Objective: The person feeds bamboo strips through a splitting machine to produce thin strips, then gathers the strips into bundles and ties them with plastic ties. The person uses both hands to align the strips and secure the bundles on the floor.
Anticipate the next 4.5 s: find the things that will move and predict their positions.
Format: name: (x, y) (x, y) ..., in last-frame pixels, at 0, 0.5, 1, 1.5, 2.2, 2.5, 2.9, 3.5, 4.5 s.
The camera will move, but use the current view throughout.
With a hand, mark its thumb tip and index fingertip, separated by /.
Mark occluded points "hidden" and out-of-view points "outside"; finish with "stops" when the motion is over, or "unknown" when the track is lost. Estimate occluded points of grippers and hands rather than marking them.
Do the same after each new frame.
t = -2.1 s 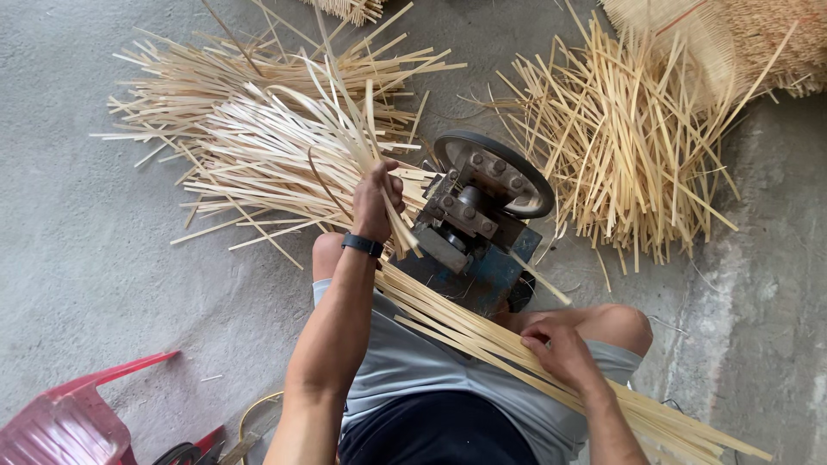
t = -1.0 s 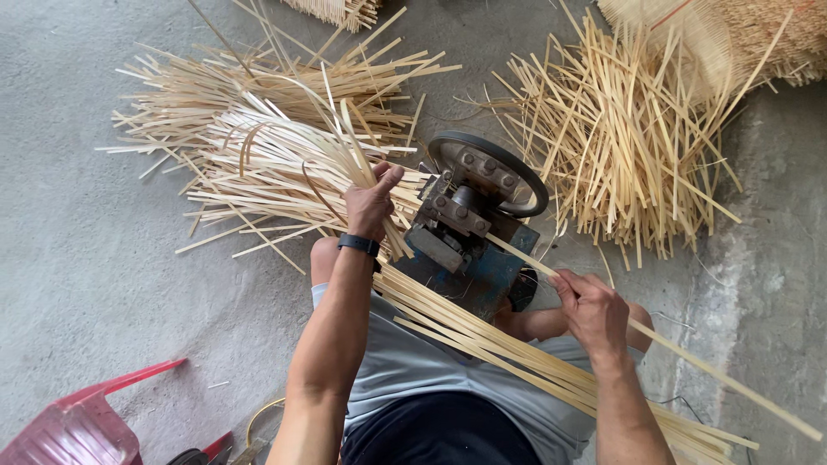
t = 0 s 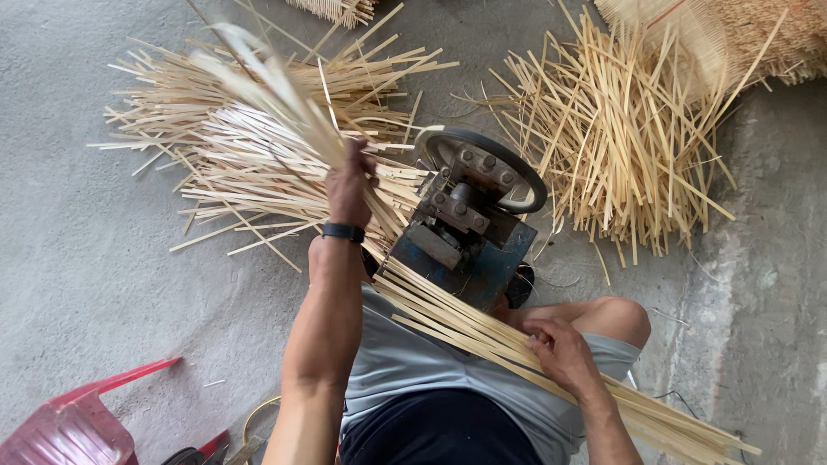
bundle of thin split bamboo strips: (314, 132) (226, 170) (280, 147) (310, 142) (265, 160) (253, 174) (282, 164) (306, 160) (281, 149)
long bamboo strip: (556, 351) (556, 330) (611, 296) (514, 257) hidden hidden hidden hidden hidden
long bamboo strip: hidden hidden hidden hidden (476, 341) (521, 362) (581, 336) (443, 259) hidden
left hand: (351, 140)/(367, 145) (207, 154)/(226, 134) (316, 145)/(320, 143) (346, 140)/(352, 142) (291, 160)/(308, 159) (282, 175)/(296, 174) (320, 173)/(325, 167) (337, 168)/(351, 166) (329, 168)/(323, 157)
right hand: (526, 339)/(528, 326) (547, 331)/(545, 328) (587, 286)/(599, 292) (517, 282)/(529, 279) (465, 335)/(468, 328) (498, 363)/(505, 354) (567, 333)/(577, 332) (490, 328)/(500, 323) (580, 340)/(584, 338)

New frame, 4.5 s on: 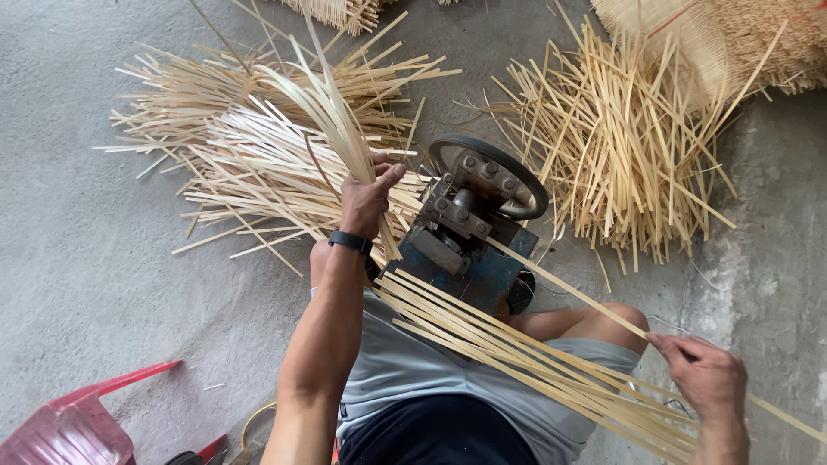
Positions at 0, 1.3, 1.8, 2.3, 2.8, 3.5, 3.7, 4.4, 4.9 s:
bundle of thin split bamboo strips: (349, 150) (354, 160) (345, 156) (360, 160) (362, 157) (357, 157) (361, 159) (320, 141) (347, 160)
long bamboo strip: hidden (606, 358) (664, 382) (660, 340) (497, 246) hidden hidden hidden hidden
long bamboo strip: hidden hidden hidden hidden hidden (646, 343) (582, 299) hidden hidden
long bamboo strip: hidden hidden hidden hidden hidden hidden hidden (627, 348) (589, 309)
left hand: (400, 168)/(387, 158) (381, 160)/(394, 164) (380, 163)/(389, 170) (406, 174)/(398, 170) (386, 159)/(398, 167) (397, 170)/(394, 169) (404, 169)/(400, 169) (350, 144)/(364, 149) (389, 167)/(383, 171)
right hand: (658, 338)/(661, 336) (594, 354)/(593, 343) (668, 379)/(663, 367) (626, 320)/(632, 318) (540, 335)/(541, 332) (601, 313)/(601, 312) (585, 302)/(589, 300) (616, 352)/(617, 346) (564, 304)/(570, 288)

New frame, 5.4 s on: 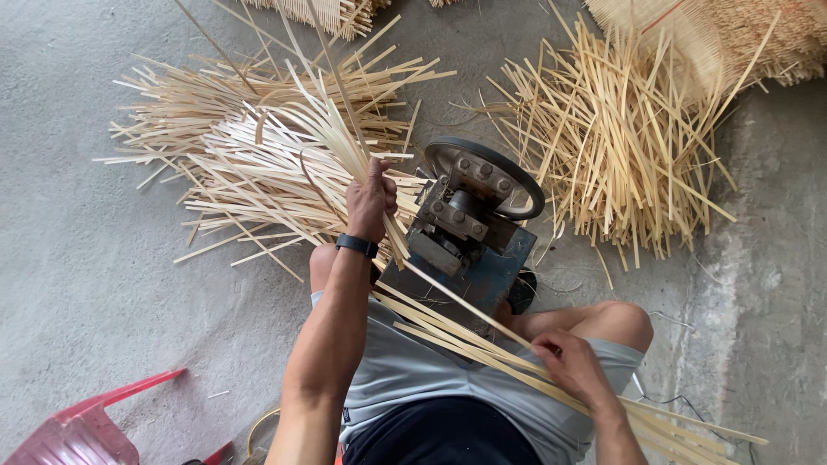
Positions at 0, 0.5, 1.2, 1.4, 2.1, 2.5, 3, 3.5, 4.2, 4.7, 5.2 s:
bundle of thin split bamboo strips: (349, 155) (346, 162) (347, 168) (358, 164) (353, 165) (358, 165) (349, 162) (335, 177) (353, 175) (359, 176) (375, 168)
long bamboo strip: (556, 360) (642, 333) (513, 271) (490, 249) hidden hidden hidden hidden hidden hidden hidden
long bamboo strip: hidden hidden hidden hidden (655, 344) (547, 277) hidden hidden hidden hidden hidden
long bamboo strip: hidden hidden hidden hidden hidden hidden (561, 356) (641, 349) hidden hidden hidden
long bamboo strip: hidden hidden hidden hidden hidden hidden (537, 371) (537, 371) (572, 367) (643, 347) (506, 254)
left hand: (374, 156)/(393, 165) (379, 166)/(385, 170) (386, 173)/(388, 172) (388, 165)/(400, 173) (384, 165)/(390, 177) (400, 168)/(396, 175) (370, 161)/(383, 174) (368, 177)/(371, 177) (378, 177)/(388, 183) (397, 183)/(393, 181) (402, 174)/(414, 184)
right hand: (533, 349)/(533, 346) (635, 333)/(640, 325) (547, 296)/(554, 289) (536, 337)/(537, 323) (608, 314)/(606, 311) (538, 317)/(542, 307) (544, 345)/(544, 337) (608, 334)/(614, 336) (543, 351)/(544, 346) (565, 308)/(571, 299) (520, 367)/(525, 362)

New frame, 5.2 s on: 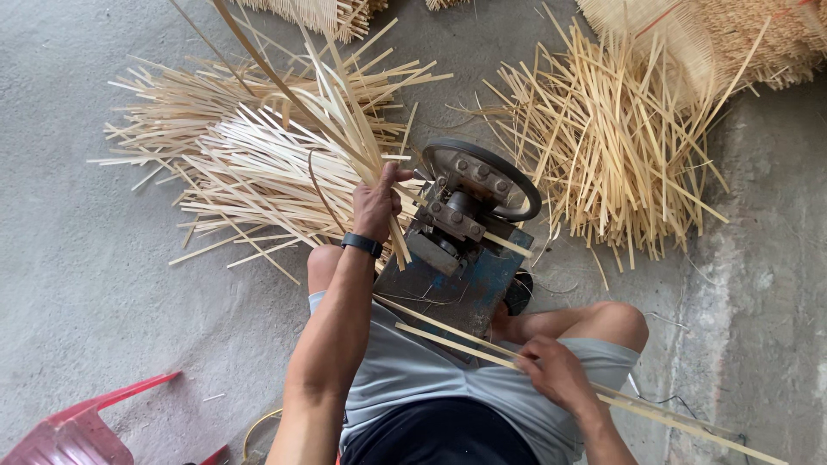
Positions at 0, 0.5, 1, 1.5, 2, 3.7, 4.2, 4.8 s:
bundle of thin split bamboo strips: (363, 152) (305, 152) (356, 154) (366, 140) (381, 149) hidden hidden hidden
long bamboo strip: (562, 375) (670, 346) (645, 316) hidden hidden hidden hidden hidden
long bamboo strip: (594, 395) (594, 395) (594, 395) (809, 412) outside hidden hidden hidden
left hand: (391, 159)/(405, 170) (329, 145)/(350, 150) (404, 160)/(401, 165) (405, 144)/(410, 156) (435, 165)/(423, 166) (403, 288)/(400, 271) (392, 265)/(388, 265) (388, 252)/(384, 254)
right hand: (518, 362)/(522, 357) (658, 343)/(662, 333) (567, 333)/(571, 318) (651, 358)/(648, 353) (586, 301)/(593, 276) unknown

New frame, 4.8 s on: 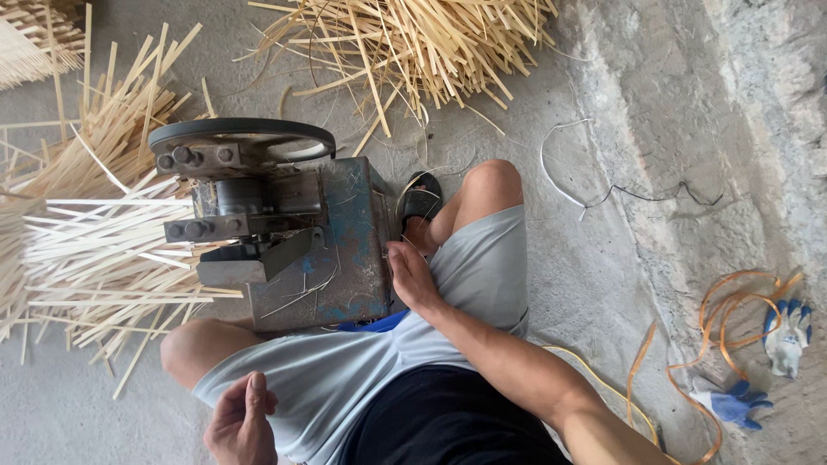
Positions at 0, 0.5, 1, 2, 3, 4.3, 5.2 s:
black and white plastic tie: (607, 192) (607, 192) (590, 186) (493, 83) (238, 124) (75, 256) outside
left hand: (259, 372)/(260, 372) (379, 284)/(372, 282) (491, 204)/(489, 195) (520, 36)/(520, 5) (190, 200)/(197, 185) outside outside
right hand: (389, 239)/(384, 240) (565, 137)/(562, 135) (592, 139)/(603, 145) (546, 16)/(543, 4) (199, 183)/(196, 176) outside outside

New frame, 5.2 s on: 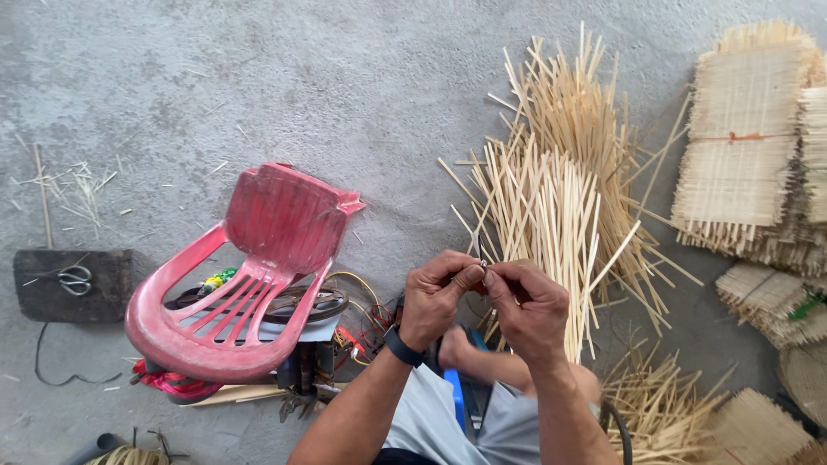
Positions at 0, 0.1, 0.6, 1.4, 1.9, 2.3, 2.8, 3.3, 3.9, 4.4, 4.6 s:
black and white plastic tie: (483, 262) (481, 250) (492, 160) (444, 149) (434, 144) (422, 142) (431, 142) (431, 149) (432, 154) (435, 157) (434, 161)
left hand: (476, 271)/(480, 267) (474, 259)/(478, 255) (482, 166)/(482, 164) (441, 143)/(439, 137) (429, 134)/(427, 129) (419, 137)/(419, 132) (429, 142)/(428, 136) (429, 150)/(428, 147) (429, 155)/(429, 152) stops
right hand: (490, 275)/(489, 270) (487, 262)/(488, 258) (496, 168)/(498, 154) (445, 143)/(445, 141) (433, 131)/(432, 134) (426, 132)/(426, 134) (434, 140)/(433, 139) (435, 145)/(433, 148) (437, 149)/(436, 152) stops

